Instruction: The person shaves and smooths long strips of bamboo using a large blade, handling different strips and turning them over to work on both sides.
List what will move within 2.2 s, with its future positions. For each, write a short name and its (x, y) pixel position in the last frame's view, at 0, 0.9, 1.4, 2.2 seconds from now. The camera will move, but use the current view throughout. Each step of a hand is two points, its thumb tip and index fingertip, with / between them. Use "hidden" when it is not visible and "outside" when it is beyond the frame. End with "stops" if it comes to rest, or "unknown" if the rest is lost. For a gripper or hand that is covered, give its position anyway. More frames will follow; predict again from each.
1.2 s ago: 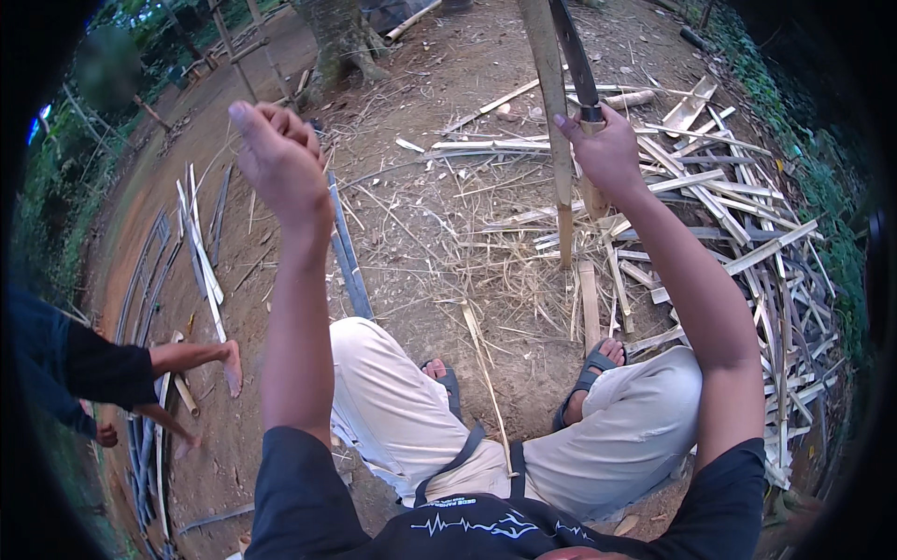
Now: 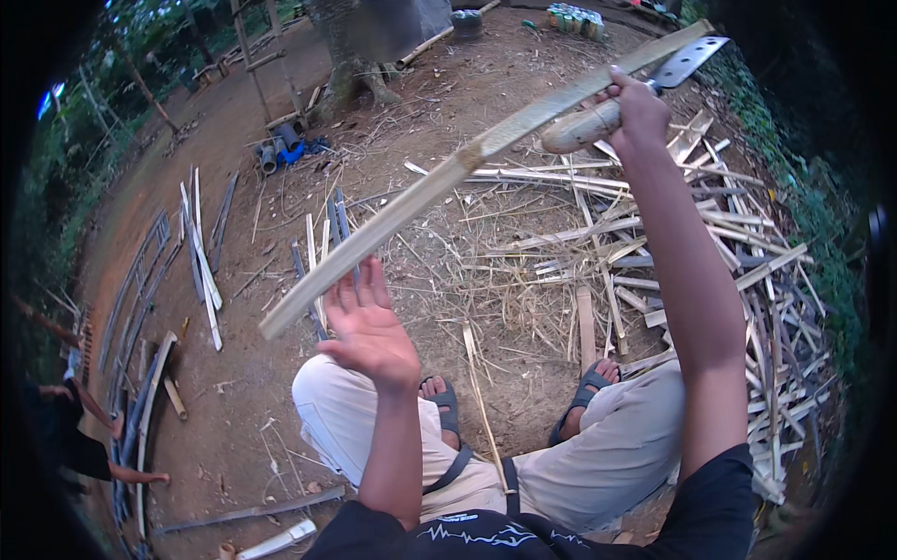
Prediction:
long pale bamboo strip: (479, 151) (429, 320) (423, 284) (433, 309)
large blade with wooden handle: (662, 81) (538, 299) (357, 339) (380, 371)
left hand: (318, 344)/(326, 265) (130, 418)/(186, 397) (106, 305)/(174, 311) (120, 390)/(194, 386)
right hand: (613, 69)/(620, 78) (506, 293)/(504, 304) (436, 390)/(447, 364) (476, 407)/(483, 387)

